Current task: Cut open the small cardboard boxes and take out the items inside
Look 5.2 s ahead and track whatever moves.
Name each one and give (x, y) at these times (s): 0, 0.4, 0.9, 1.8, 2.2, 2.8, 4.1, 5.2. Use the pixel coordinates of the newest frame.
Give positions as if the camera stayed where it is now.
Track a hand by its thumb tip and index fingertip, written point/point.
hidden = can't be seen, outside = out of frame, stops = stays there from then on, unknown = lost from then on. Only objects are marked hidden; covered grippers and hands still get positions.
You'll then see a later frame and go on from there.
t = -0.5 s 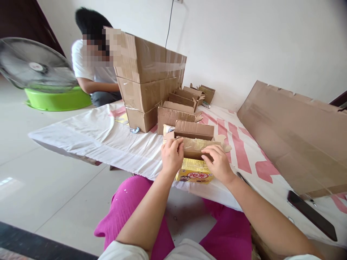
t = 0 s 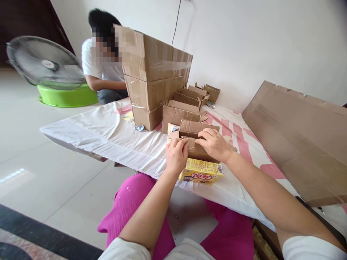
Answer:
small open brown cardboard box: (197, 142) (198, 141) (198, 141) (200, 143) (202, 142) stops
right hand: (200, 141)/(195, 143) (203, 143)/(200, 146) (204, 147)/(196, 146) (212, 145)/(212, 143) (219, 141)/(221, 140) (239, 138)/(237, 134) (227, 151)/(225, 150) (225, 140)/(228, 144)

